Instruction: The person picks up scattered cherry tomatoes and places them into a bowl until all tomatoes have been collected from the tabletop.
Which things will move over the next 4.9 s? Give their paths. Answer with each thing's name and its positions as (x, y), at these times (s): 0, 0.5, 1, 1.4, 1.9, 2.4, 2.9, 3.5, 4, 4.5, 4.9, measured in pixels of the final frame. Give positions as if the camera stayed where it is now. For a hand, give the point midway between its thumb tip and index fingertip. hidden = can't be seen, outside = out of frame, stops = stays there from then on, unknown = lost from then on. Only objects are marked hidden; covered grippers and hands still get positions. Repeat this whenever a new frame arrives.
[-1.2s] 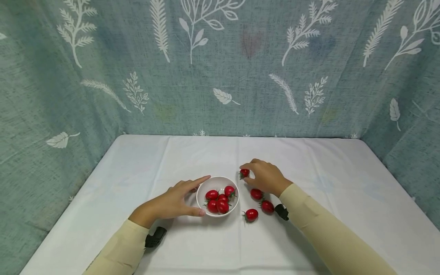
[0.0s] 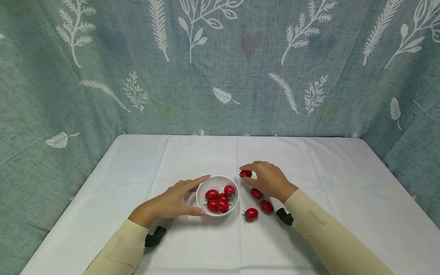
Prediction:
red cherry tomato: (245, 173) (240, 177) (233, 190) (233, 194) (232, 196) stops
red cherry tomato: (256, 193) (256, 193) (256, 193) (256, 193) (256, 193) (256, 193) (256, 193) (256, 193) (257, 191) (256, 188) (252, 186)
right hand: (234, 176) (228, 178) (221, 191) (219, 196) (218, 198) (219, 196) (234, 181) (247, 188) (247, 192) (246, 190) (242, 188)

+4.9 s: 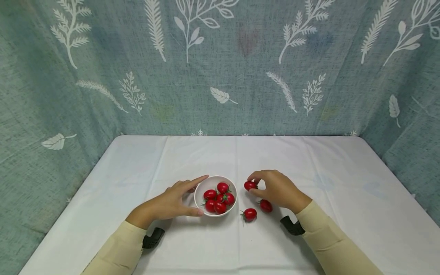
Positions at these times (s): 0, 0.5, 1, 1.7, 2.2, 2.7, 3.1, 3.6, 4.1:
red cherry tomato: (250, 186) (244, 185) (237, 186) (228, 193) stops
right hand: (240, 188) (235, 187) (227, 188) (219, 194) (217, 197) (218, 197) (220, 193) (223, 191) (235, 188)

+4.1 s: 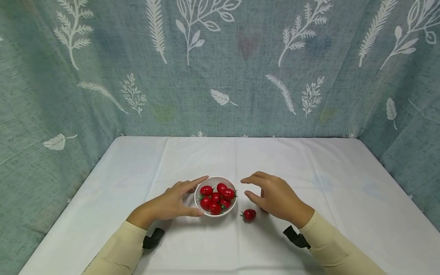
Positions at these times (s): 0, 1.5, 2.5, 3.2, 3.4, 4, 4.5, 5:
red cherry tomato: hidden (266, 206) (252, 195) (231, 186) (228, 185) (220, 184) (218, 185) (215, 191)
right hand: (235, 188) (255, 206) (240, 196) (220, 187) (216, 186) (208, 186) (207, 187) (214, 188)

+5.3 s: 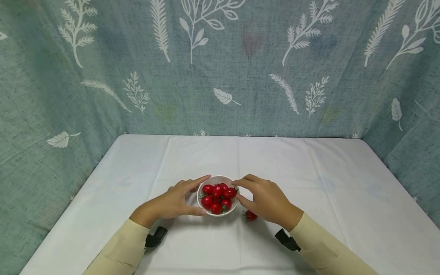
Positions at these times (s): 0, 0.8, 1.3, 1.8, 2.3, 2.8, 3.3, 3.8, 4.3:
red cherry tomato: (252, 215) (252, 215) (252, 215) (252, 215) (252, 215) (252, 214) (251, 213) (250, 211) (246, 198)
right hand: (226, 191) (237, 202) (238, 211) (239, 214) (240, 215) (241, 216) (240, 216) (239, 213) (235, 201)

